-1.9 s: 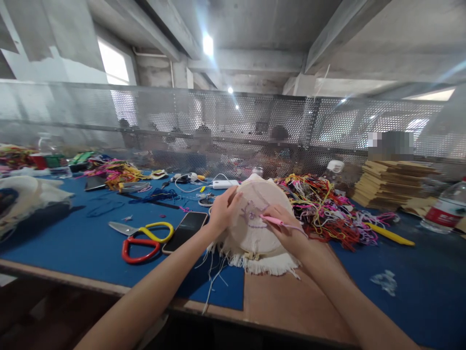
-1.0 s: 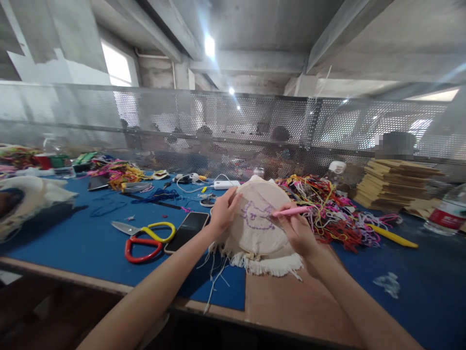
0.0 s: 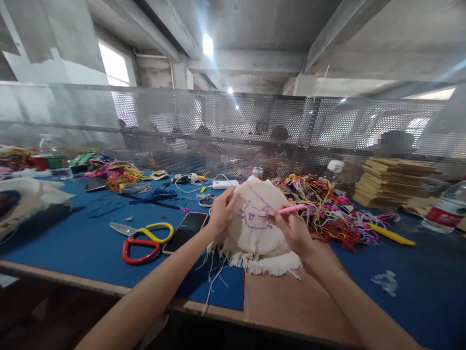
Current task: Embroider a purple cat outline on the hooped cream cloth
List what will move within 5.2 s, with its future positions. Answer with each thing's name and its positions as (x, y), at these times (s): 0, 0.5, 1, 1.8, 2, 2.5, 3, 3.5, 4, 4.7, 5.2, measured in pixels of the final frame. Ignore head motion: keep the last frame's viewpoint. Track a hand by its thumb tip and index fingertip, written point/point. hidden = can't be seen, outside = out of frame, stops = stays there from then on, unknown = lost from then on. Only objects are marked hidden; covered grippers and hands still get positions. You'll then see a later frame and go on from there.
pink punch needle: (289, 209) (284, 212) (289, 211) (276, 215) (287, 211) (291, 210) (290, 210) (284, 211) (272, 214) (290, 211) (286, 212)
right hand: (276, 214)/(276, 215) (272, 217)/(271, 216) (274, 215)/(274, 217) (268, 218)/(266, 218) (273, 216)/(274, 217) (276, 215)/(278, 216) (275, 216)/(275, 216) (270, 217)/(272, 217) (262, 219)/(262, 220) (274, 214)/(273, 217) (270, 217)/(272, 218)

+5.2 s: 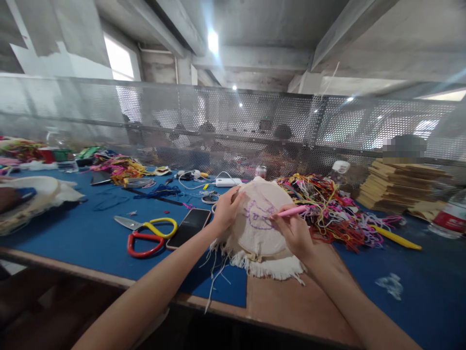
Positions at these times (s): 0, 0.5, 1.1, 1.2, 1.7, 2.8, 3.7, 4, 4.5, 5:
pink punch needle: (291, 211) (280, 217) (293, 213) (294, 211) (277, 219) (292, 218) (290, 213) (291, 211) (275, 225) (291, 210)
right hand: (275, 216)/(276, 217) (266, 220)/(266, 222) (276, 216)/(275, 219) (277, 215)/(275, 219) (267, 222)/(267, 223) (276, 220)/(277, 219) (275, 217)/(273, 221) (277, 214)/(275, 220) (267, 225)/(268, 228) (277, 215)/(274, 219)

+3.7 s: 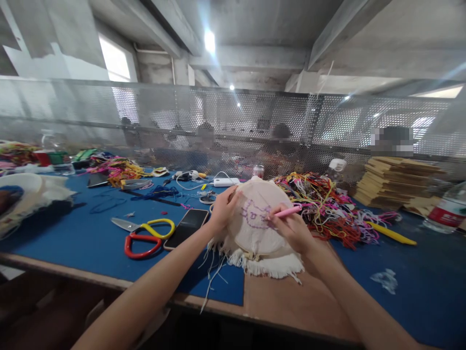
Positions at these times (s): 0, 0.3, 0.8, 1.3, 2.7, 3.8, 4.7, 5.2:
pink punch needle: (286, 212) (288, 210) (272, 224) (288, 209) (289, 211) (285, 214) stops
right hand: (271, 216)/(270, 220) (274, 213)/(272, 219) (264, 224)/(265, 227) (273, 214)/(271, 218) (274, 217)/(273, 221) (270, 219)/(269, 222) stops

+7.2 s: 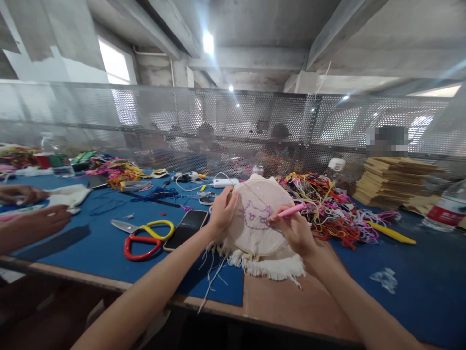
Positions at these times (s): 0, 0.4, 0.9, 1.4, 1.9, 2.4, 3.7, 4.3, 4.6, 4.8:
embroidery hoop with cream cloth: (258, 224) (259, 224) (258, 224) (259, 241) (259, 243) (259, 243) (260, 230) stops
pink punch needle: (289, 211) (287, 212) (287, 211) (271, 213) (267, 215) (268, 215) (291, 207) (291, 208) (291, 207) (287, 209)
left hand: (237, 193)/(239, 195) (237, 193)/(239, 194) (237, 193)/(239, 195) (242, 212)/(237, 217) (243, 214)/(245, 214) (224, 209)/(222, 206) (241, 195)/(238, 203) stops
right hand: (275, 215)/(273, 221) (273, 217)/(273, 221) (272, 217)/(272, 220) (262, 225)/(269, 232) (262, 228)/(269, 233) (261, 229)/(268, 233) (277, 215)/(275, 221) stops

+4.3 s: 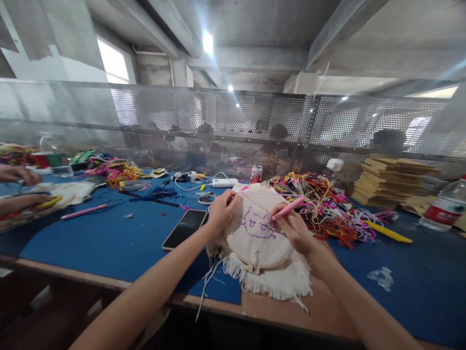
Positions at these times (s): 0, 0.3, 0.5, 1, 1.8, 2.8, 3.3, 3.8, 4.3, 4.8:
pink punch needle: (289, 207) (289, 207) (285, 209) (270, 214) (287, 200) (272, 216) (279, 203) (286, 200) (282, 205) (273, 217)
right hand: (275, 215)/(272, 220) (275, 214)/(272, 219) (273, 216)/(271, 219) (263, 221)/(264, 222) (275, 210)/(273, 214) (263, 224)/(266, 226) (267, 215)/(267, 218) (272, 211)/(272, 213) (268, 214)/(268, 215) (261, 224)/(261, 224)

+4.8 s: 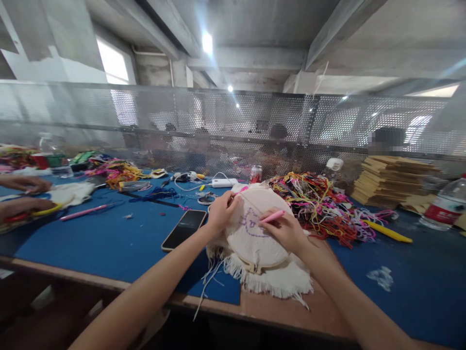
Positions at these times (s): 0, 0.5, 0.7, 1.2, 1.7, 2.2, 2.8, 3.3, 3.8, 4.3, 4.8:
pink punch needle: (272, 217) (286, 200) (285, 200) (276, 209) (283, 202) (286, 201) (282, 205) (278, 208) (276, 210) (279, 213) (273, 228)
right hand: (260, 224)/(260, 224) (273, 208)/(271, 214) (273, 209)/(271, 214) (265, 218)/(266, 220) (271, 212)/(270, 217) (275, 210)/(273, 214) (273, 212)/(270, 216) (268, 216)/(268, 220) (267, 219)/(267, 221) (266, 224)/(269, 226) (264, 231)/(262, 233)

